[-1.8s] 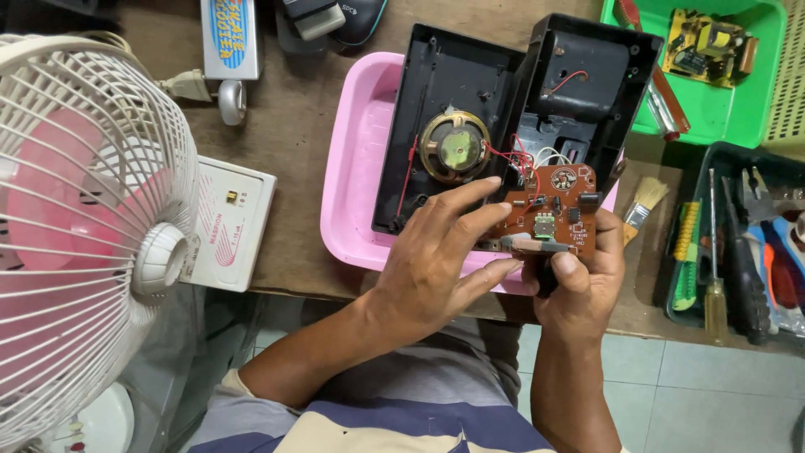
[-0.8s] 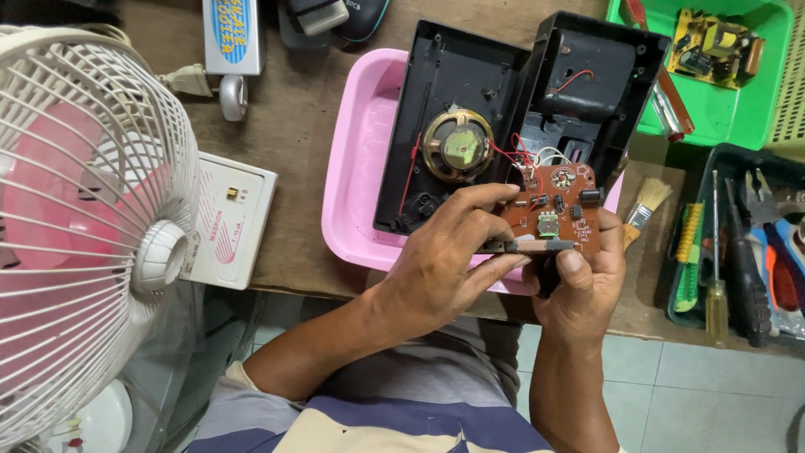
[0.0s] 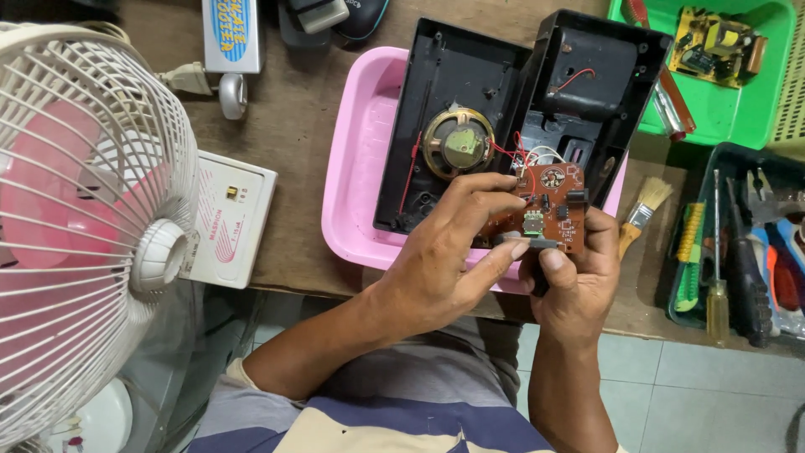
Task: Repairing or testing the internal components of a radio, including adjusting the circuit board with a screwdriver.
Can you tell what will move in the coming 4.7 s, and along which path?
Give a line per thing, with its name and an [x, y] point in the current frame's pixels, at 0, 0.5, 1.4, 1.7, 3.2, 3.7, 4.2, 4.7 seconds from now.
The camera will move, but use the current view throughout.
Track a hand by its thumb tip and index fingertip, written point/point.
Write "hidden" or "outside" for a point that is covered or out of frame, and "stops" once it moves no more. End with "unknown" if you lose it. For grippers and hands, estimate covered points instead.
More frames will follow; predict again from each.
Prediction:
brown radio circuit board: [543, 209] [545, 207] [543, 197] [539, 195] [532, 187] [531, 186] [524, 178] [500, 150]
black-handled screwdriver: [537, 274] [540, 274] hidden hidden [560, 220] [559, 219] [553, 219] [540, 245]
left hand: [519, 246]/[520, 202] [525, 256]/[515, 203] [517, 233]/[522, 222] [511, 226]/[515, 219] [499, 207]/[501, 192] [499, 203]/[497, 199] [489, 197]/[487, 194] [460, 173]/[461, 159]
right hand: [552, 253]/[570, 215] [555, 248]/[570, 214] [546, 236]/[567, 208] [540, 233]/[564, 205] [509, 228]/[562, 194] [510, 231]/[559, 193] [526, 234]/[559, 195] [530, 265]/[546, 227]

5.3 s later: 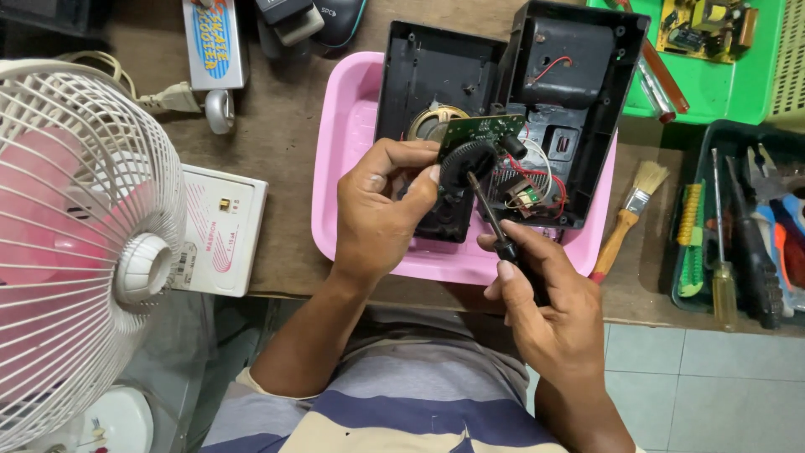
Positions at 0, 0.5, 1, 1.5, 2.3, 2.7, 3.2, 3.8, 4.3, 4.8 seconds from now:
brown radio circuit board: [475, 145] [487, 167] [494, 168] [492, 169] [492, 169] [496, 172] [494, 171] [491, 169] [477, 155] [470, 145]
black-handled screwdriver: [504, 244] [521, 249] [531, 249] [524, 240] [524, 247] [531, 247] [523, 250] [531, 261] [657, 217] [641, 205]
left hand: [438, 170]/[436, 156] [458, 186]/[454, 179] [465, 193]/[465, 190] [464, 193]/[464, 190] [462, 196]/[463, 194] [463, 201]/[461, 199] [459, 198]/[459, 199] [456, 198]/[455, 193] [441, 179]/[444, 169] [434, 168]/[434, 153]
right hand: [506, 268]/[508, 225] [529, 271]/[521, 228] [534, 270]/[534, 228] [530, 255]/[530, 228] [531, 264]/[522, 227] [528, 263]/[538, 233] [522, 267]/[532, 241] [536, 282]/[536, 249] [643, 225]/[665, 205] [635, 215]/[658, 194]

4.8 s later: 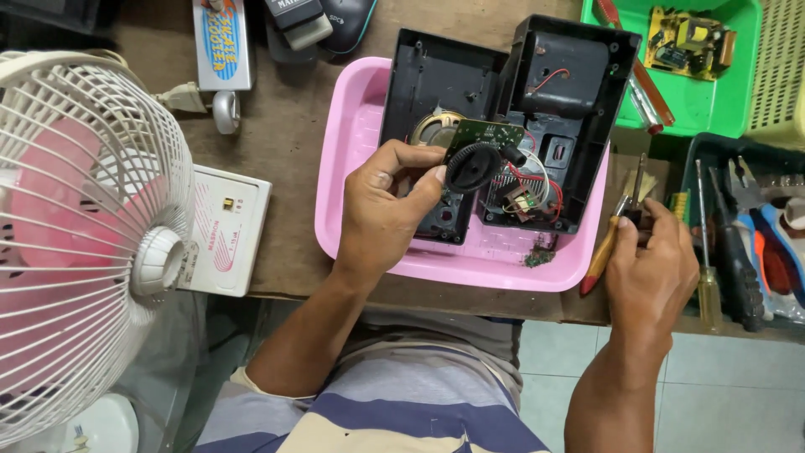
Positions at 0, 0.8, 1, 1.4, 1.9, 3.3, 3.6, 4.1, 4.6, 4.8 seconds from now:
brown radio circuit board: [478, 150] [480, 153] [480, 153] [481, 159] [502, 172] [518, 213] stops
left hand: [443, 171]/[443, 157] [443, 173]/[444, 162] [444, 174]/[445, 163] [449, 178]/[449, 168] [466, 193]/[466, 184] [477, 241]/[464, 178] [490, 243]/[475, 187] [487, 241]/[481, 205] [489, 244]/[482, 213] [490, 247]/[484, 213]
right hand: [629, 221]/[650, 202] [451, 194]/[506, 145] [463, 189]/[496, 141] [451, 198]/[510, 164] [529, 219]/[554, 176] [542, 242]/[568, 215] [538, 245]/[564, 217] [521, 255]/[566, 217] stops

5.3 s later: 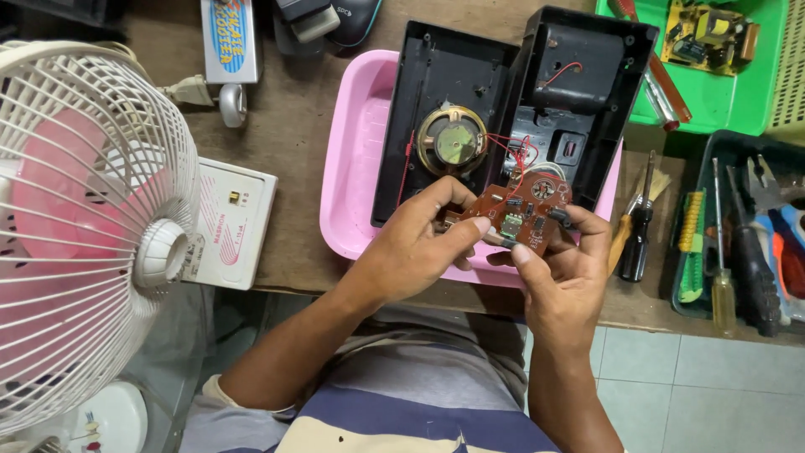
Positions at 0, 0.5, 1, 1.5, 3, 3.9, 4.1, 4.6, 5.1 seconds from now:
left hand: [487, 222]/[484, 215] [486, 229]/[490, 214] [486, 229]/[491, 217] [488, 236]/[491, 216] [497, 246]/[497, 208] [498, 235]/[495, 209] [493, 235]/[492, 209] [479, 222]/[482, 196] [484, 226]/[486, 200]
right hand: [516, 249]/[567, 211] [522, 245]/[568, 209] [525, 244]/[570, 208] [528, 244]/[571, 209] [532, 239]/[573, 208] [530, 242]/[573, 208] [531, 240]/[570, 205] [533, 239]/[557, 211] [524, 234]/[541, 227]

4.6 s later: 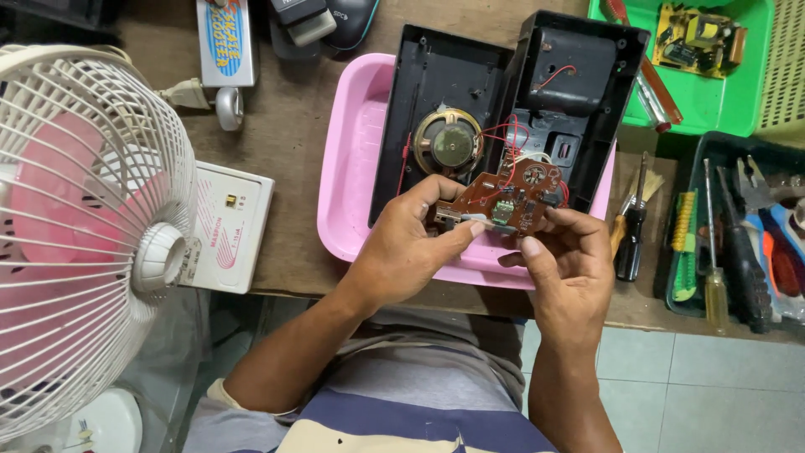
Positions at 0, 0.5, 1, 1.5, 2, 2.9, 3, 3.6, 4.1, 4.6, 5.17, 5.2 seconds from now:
brown radio circuit board: [504, 199] [508, 203] [504, 201] [497, 200] [492, 207] [492, 198] [488, 197] [493, 174] [507, 190] [514, 194] stops
left hand: [477, 224]/[480, 198] [482, 227]/[483, 201] [476, 227]/[478, 201] [466, 228]/[469, 203] [474, 225]/[466, 212] [464, 220]/[464, 197] [464, 220]/[464, 197] [469, 196]/[462, 191] [485, 219]/[482, 199] [491, 224]/[488, 203] [493, 230]/[488, 194] [494, 231]/[489, 193]
right hand: [530, 240]/[554, 212] [521, 235]/[538, 228] [535, 237]/[547, 220] [575, 225]/[582, 215] [510, 199]/[490, 165] [464, 155]/[461, 155] [474, 142]/[458, 128] [573, 212]/[574, 194] [536, 229]/[536, 200] [532, 222]/[540, 191] [534, 216]/[541, 189] [535, 215]/[542, 188]

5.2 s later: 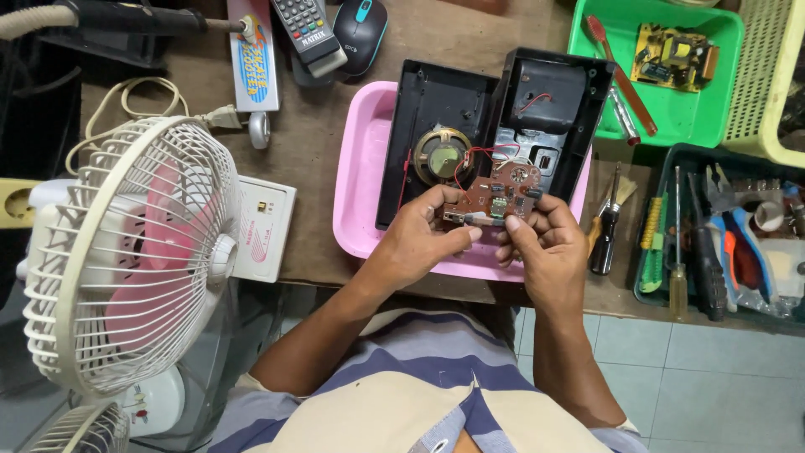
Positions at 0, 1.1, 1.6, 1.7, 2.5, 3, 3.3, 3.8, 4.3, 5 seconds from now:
left hand: [476, 234]/[474, 202] [471, 217]/[470, 201] stops
right hand: [513, 219]/[521, 196] [503, 232]/[518, 210] [497, 231]/[502, 220] [495, 229]/[499, 220] [504, 226]/[508, 219] [502, 222]/[507, 216] [507, 226]/[511, 215] [505, 223]/[512, 213] [501, 225]/[509, 217] [513, 227]/[527, 209]

